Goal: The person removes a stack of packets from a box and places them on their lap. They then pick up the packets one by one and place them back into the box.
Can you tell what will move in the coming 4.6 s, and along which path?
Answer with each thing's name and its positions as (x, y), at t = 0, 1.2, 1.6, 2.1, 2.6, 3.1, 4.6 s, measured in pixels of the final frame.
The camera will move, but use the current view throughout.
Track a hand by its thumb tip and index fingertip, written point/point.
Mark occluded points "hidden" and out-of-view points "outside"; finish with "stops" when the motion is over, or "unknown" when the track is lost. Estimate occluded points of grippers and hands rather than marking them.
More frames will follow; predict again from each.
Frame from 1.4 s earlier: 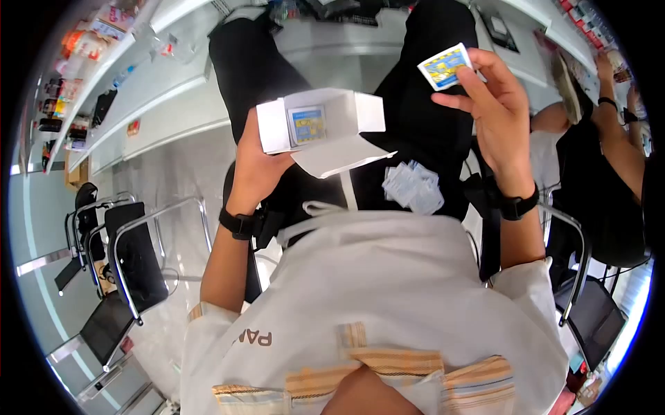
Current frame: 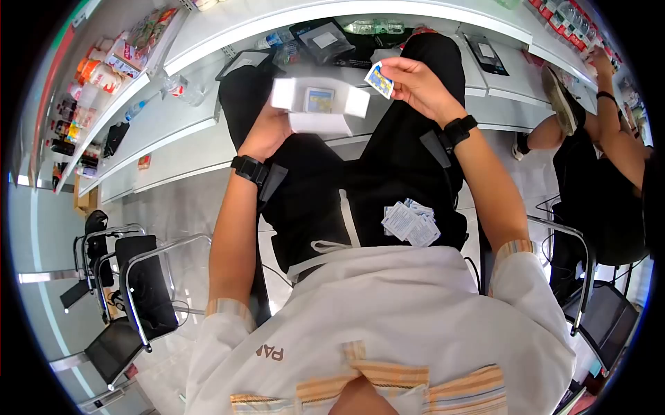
white cardboard box: (320, 105) (325, 114) (316, 117) (315, 125) (317, 127) (315, 126) (323, 140)
blue and yellow wipe packet: (380, 80) (328, 96) (322, 101) (318, 106) (320, 107) (322, 106) hidden
left hand: (300, 111)/(301, 84) (289, 87)/(300, 83) (283, 89)/(297, 87) (293, 93)/(311, 91) (295, 91)/(313, 90) (295, 91)/(314, 90) (312, 99)/(327, 103)
right hand: (383, 66)/(374, 64) (350, 98)/(344, 96) (351, 93)/(338, 88) (342, 122)/(326, 123) (348, 123)/(320, 116) (342, 126)/(321, 118) (343, 143)/(334, 143)

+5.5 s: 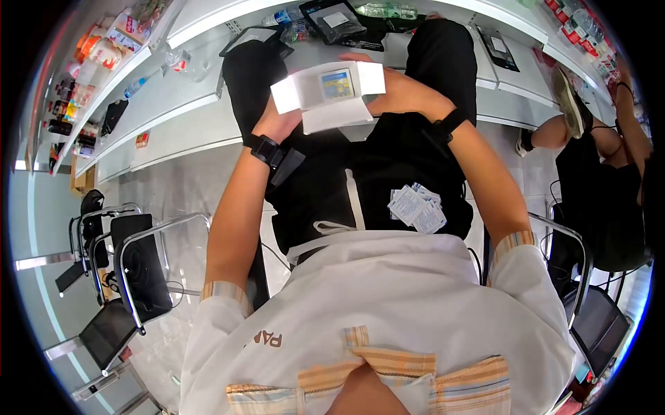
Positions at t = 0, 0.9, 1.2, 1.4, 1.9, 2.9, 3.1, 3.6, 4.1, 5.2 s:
white cardboard box: (328, 93) (346, 88) (346, 89) (349, 88) (358, 117) (360, 116) (360, 117) (354, 98) (352, 103) (357, 108)
blue and yellow wipe packet: (336, 85) (346, 81) (344, 80) (344, 79) hidden hidden hidden (360, 90) (359, 86) (367, 90)
left hand: (298, 73)/(311, 68) (347, 102)/(334, 54) (336, 99)/(329, 61) (334, 95)/(327, 59) (350, 111)/(354, 75) (356, 114)/(362, 80) (356, 114)/(362, 80) (349, 108)/(343, 65) (353, 106)/(348, 68) (357, 111)/(354, 72)
right hand: (360, 107)/(344, 61) (365, 94)/(355, 66) (375, 72)/(363, 47) (400, 34)/(389, 16) (372, 120)/(373, 120) (377, 123)/(372, 122) (376, 123)/(372, 120) (390, 79)/(373, 70) (380, 76)/(372, 50) (396, 78)/(394, 55)

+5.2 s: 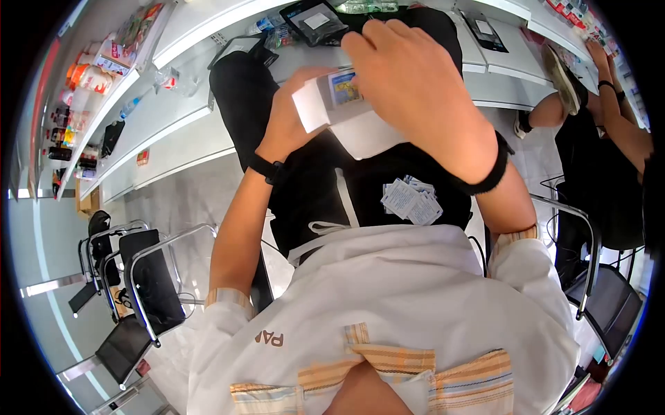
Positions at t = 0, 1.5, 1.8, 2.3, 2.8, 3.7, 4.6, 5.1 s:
white cardboard box: (339, 107) (340, 116) (340, 115) (338, 94) (315, 70) (326, 76) (352, 96) (336, 107)
blue and yellow wipe packet: (346, 88) hidden hidden (329, 87) (312, 75) (321, 81) (337, 95) hidden
blue and yellow wipe packet: hidden hidden hidden (413, 211) (419, 207) (387, 123) (349, 59) (338, 85)
left hand: (339, 110)/(332, 72) (355, 117)/(348, 73) (352, 117)/(346, 74) (328, 106)/(313, 68) (317, 100)/(303, 74) (323, 105)/(310, 74) (333, 110)/(321, 72) (332, 110)/(328, 72)
right hand: (370, 72)/(362, 50) (382, 113)/(383, 114) (381, 118)/(380, 118) (455, 136)/(441, 137) (418, 201)/(397, 174) (415, 105)/(367, 140) (377, 59)/(366, 46) (375, 87)/(357, 81)

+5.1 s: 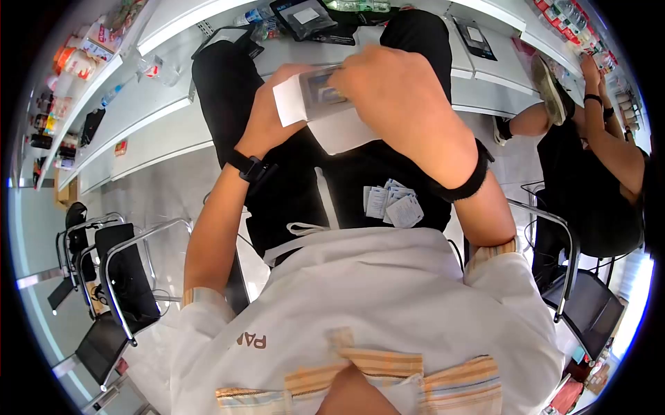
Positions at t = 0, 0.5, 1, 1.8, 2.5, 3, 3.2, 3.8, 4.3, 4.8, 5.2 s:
blue and yellow wipe packet: (325, 81) (319, 86) (321, 83) (314, 90) hidden hidden hidden (321, 91) (314, 83) (329, 91) (326, 91)
right hand: (363, 86)/(345, 79) (359, 90)/(343, 81) (347, 110)/(335, 107) (357, 100)/(339, 96) (336, 104)/(324, 99) (342, 109)/(324, 95) (349, 113)/(330, 98) (359, 112)/(348, 105) (342, 103)/(332, 93) (358, 90)/(348, 79) (350, 91)/(349, 88)

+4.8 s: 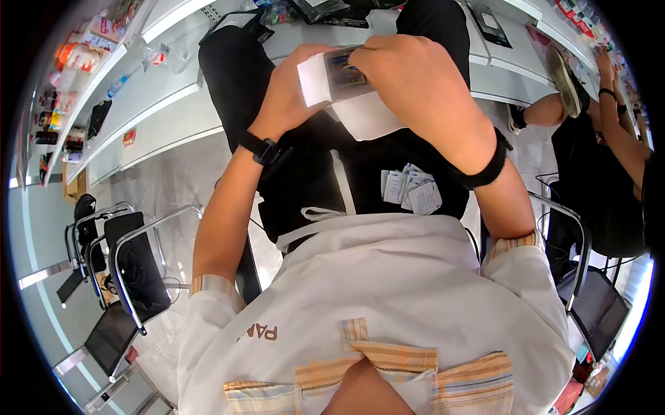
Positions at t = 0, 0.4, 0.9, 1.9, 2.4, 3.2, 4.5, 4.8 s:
white cardboard box: (341, 86) (341, 86) (340, 87) (343, 93) (346, 96) (367, 79) (345, 92) (339, 92)
blue and yellow wipe packet: (346, 71) (343, 71) (342, 72) (350, 62) (351, 66) (348, 67) (333, 81) (334, 80)
blue and yellow wipe packet: hidden hidden hidden (423, 197) (423, 197) (423, 197) (429, 128) (409, 74)
left hand: (337, 88)/(334, 47) (333, 88)/(330, 48) (333, 88)/(329, 48) (337, 89)/(342, 48) (341, 93)/(346, 50) (333, 90)/(326, 45) (321, 105)/(316, 61) (326, 103)/(317, 62)
right hand: (376, 70)/(365, 59) (368, 71)/(366, 69) (368, 68)/(356, 55) (352, 92)/(355, 90) (365, 93)/(360, 88) (455, 178)/(458, 160) (456, 98)/(431, 96) (436, 55)/(416, 50)

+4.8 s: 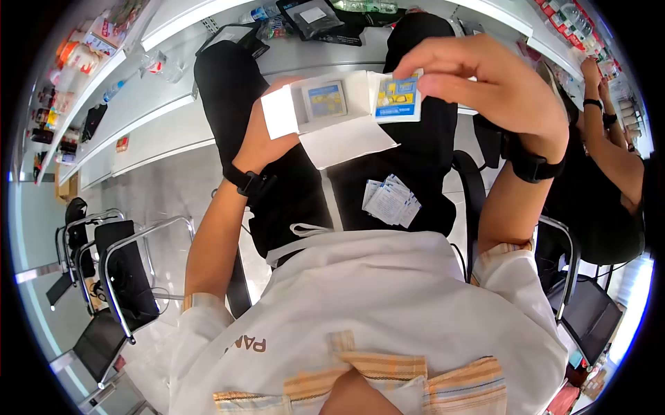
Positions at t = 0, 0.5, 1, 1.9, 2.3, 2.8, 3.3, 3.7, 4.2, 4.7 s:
white cardboard box: (330, 112) (329, 110) (330, 113) (331, 112) (332, 113) (333, 114) (329, 116) (329, 118) (326, 123) (328, 127)
blue and yellow wipe packet: (397, 99) (384, 71) (380, 82) (386, 64) (383, 60) (376, 73) (339, 103) (331, 105) (320, 102) (320, 102)
right hand: (423, 80)/(405, 74) (413, 71)/(388, 37) (402, 84)/(372, 57) (402, 73)/(362, 41) (395, 55)/(365, 16) (390, 71)/(382, 47) (355, 90)/(362, 80) (355, 92)/(345, 88) (360, 115)/(345, 113) (361, 118)/(338, 114)

